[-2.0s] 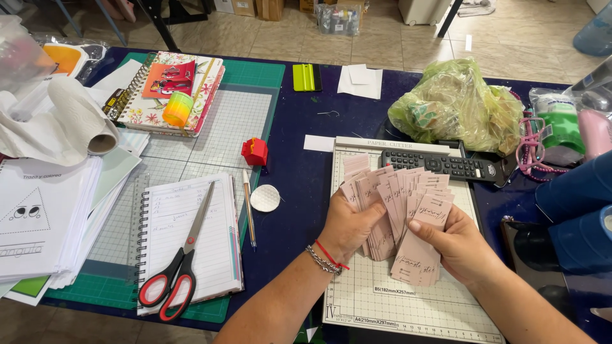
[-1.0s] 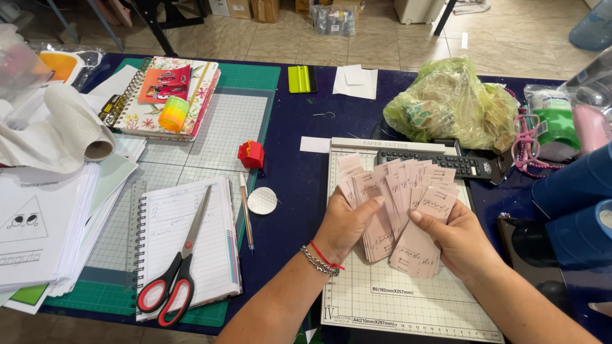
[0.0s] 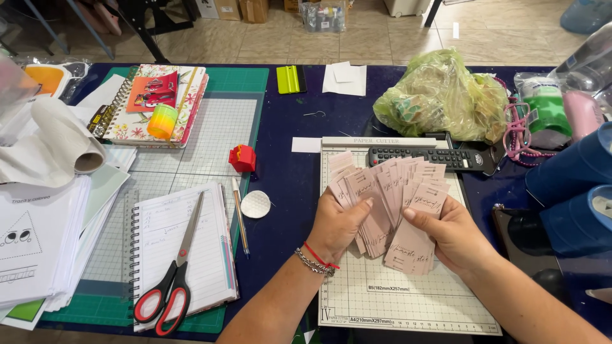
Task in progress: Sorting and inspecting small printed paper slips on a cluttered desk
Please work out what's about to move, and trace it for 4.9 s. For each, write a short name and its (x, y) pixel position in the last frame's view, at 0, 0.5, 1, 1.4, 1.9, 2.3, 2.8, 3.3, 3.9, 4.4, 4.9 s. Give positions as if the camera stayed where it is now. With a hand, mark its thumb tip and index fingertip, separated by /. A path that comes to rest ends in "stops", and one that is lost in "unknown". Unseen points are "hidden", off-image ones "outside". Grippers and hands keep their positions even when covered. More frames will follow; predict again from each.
left hand: (375, 203)/(368, 179) (375, 200)/(370, 177) (384, 201)/(374, 171) (377, 206)/(375, 184) (384, 199)/(374, 173) (380, 200)/(371, 174) (380, 193)/(374, 173) (374, 191)/(364, 170) (376, 204)/(369, 181) (378, 193)/(371, 174) (379, 203)/(366, 178)

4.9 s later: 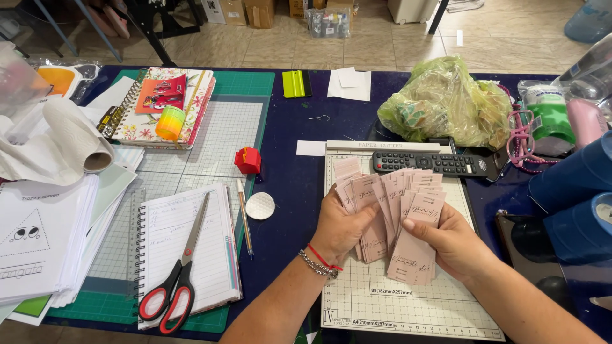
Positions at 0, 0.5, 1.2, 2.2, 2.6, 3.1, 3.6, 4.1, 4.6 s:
left hand: (383, 206)/(371, 182) (368, 194)/(367, 182) (385, 201)/(368, 177) (375, 203)/(366, 182) (381, 203)/(370, 180) (376, 209)/(371, 182) (382, 205)/(365, 179) (376, 205)/(372, 184) (384, 204)/(370, 180)
right hand: (398, 220)/(404, 210) (399, 212)/(406, 203) (396, 224)/(404, 212) (400, 208)/(409, 197) (399, 220)/(405, 208) (404, 207)/(412, 196) (400, 212)/(408, 200) (403, 206)/(411, 196) (396, 221)/(403, 208)

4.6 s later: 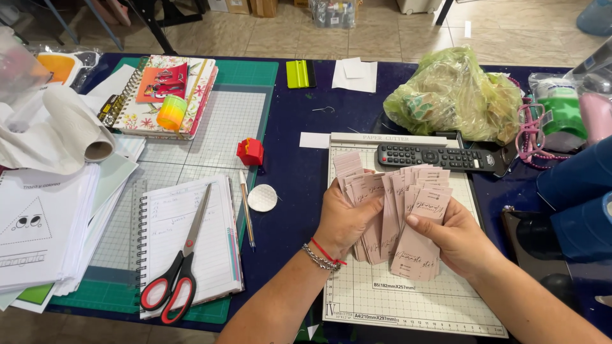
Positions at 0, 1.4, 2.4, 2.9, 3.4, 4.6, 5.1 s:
stack of pink printed paper slips: (363, 207) (366, 206) (367, 206) (367, 206) (365, 207) (363, 216) (385, 233)
bunch of pink printed paper slips: (418, 221) (420, 218) (425, 211) (424, 212) (418, 221) (411, 203) (417, 209)
left hand: (389, 199)/(375, 174) (383, 206)/(375, 175) (378, 196)/(371, 169) (378, 200)/(372, 168) (382, 198)/(372, 171) (380, 194)/(382, 187) (403, 210)/(409, 199)
right hand: (401, 216)/(408, 203) (405, 212)/(410, 200) (412, 201)/(421, 192) (407, 201)/(415, 190) (401, 217)/(410, 202) (421, 219)/(422, 192) (429, 232)/(420, 197)

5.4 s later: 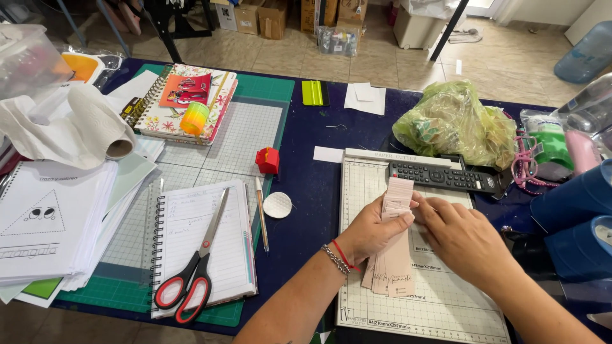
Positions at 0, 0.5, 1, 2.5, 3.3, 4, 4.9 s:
stack of pink printed paper slips: (393, 237) (395, 239) (379, 217) (403, 201) (399, 208) (404, 209) (397, 210)
small bunch of pink printed paper slips: hidden hidden hidden hidden (443, 221) (435, 234) (435, 230)
left hand: (411, 217)/(414, 205) (412, 216)/(417, 204) (371, 183)/(372, 175) (426, 221)/(419, 209) (416, 217)/(413, 207) (434, 238)/(421, 216) (432, 232)/(415, 210)
right hand: (422, 232)/(415, 196) (430, 229)/(424, 194) (425, 221)/(422, 196) (429, 223)/(424, 211) (444, 213)/(444, 210) (434, 222)/(425, 212) (426, 217)/(424, 215)

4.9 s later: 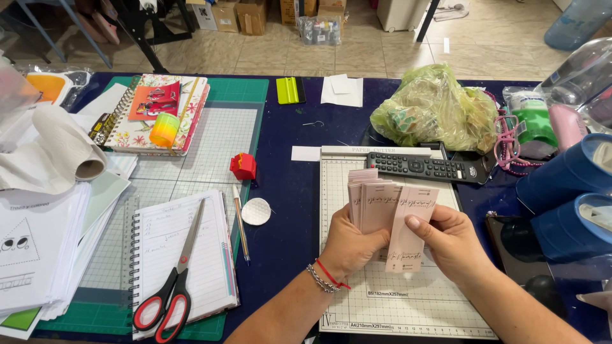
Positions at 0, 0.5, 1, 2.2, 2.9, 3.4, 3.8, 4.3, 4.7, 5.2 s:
small bunch of pink printed paper slips: (410, 228) (423, 216) (409, 226) (418, 222) (409, 232) (418, 222) (411, 231) (414, 228) (421, 222) (412, 233)
left hand: (406, 231)/(390, 208) (382, 211)/(383, 202) (397, 223)/(391, 202) (392, 220)/(387, 202) (406, 224)/(393, 205) (386, 214)/(384, 203) (401, 232)/(392, 210) (399, 221)/(396, 208) (385, 213)/(385, 201) (398, 227)/(394, 210)
right hand: (400, 216)/(399, 213) (418, 197)/(418, 206) (411, 219)/(403, 211) (424, 210)/(415, 202) (402, 217)/(403, 219) (414, 202)/(414, 210) (404, 213)/(403, 217) (406, 212)/(405, 214) (417, 200)/(417, 206) (411, 219)/(402, 212)

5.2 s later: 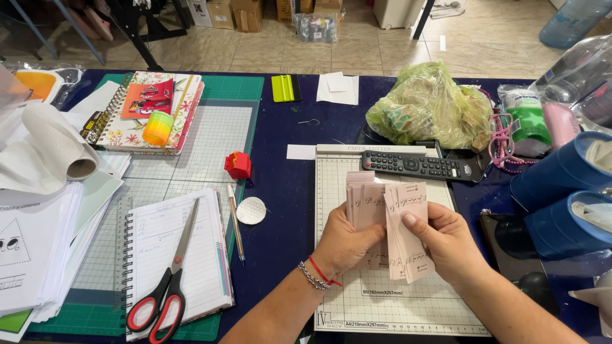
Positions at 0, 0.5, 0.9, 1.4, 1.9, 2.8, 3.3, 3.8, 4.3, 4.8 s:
small bunch of pink printed paper slips: (408, 230) (417, 219) (406, 228) (414, 221) (408, 231) (408, 226) (404, 233) (416, 223) (405, 235) (417, 223)
left hand: (394, 225)/(390, 208) (378, 210)/(380, 195) (389, 219)/(384, 199) (375, 207)/(378, 195) (388, 229)/(386, 208) (383, 213)/(389, 202) (387, 219)/(388, 203) (378, 207)/(385, 201) (392, 217)/(385, 205) (378, 210)/(377, 198)
right hand: (407, 216)/(398, 210) (424, 206)/(416, 195) (406, 218)/(398, 213) (418, 210)/(409, 200) (408, 216)/(400, 214) (411, 212)/(408, 214) (406, 219)/(400, 219) (418, 205)/(418, 210) (401, 219)/(401, 221) (417, 195)/(416, 204)

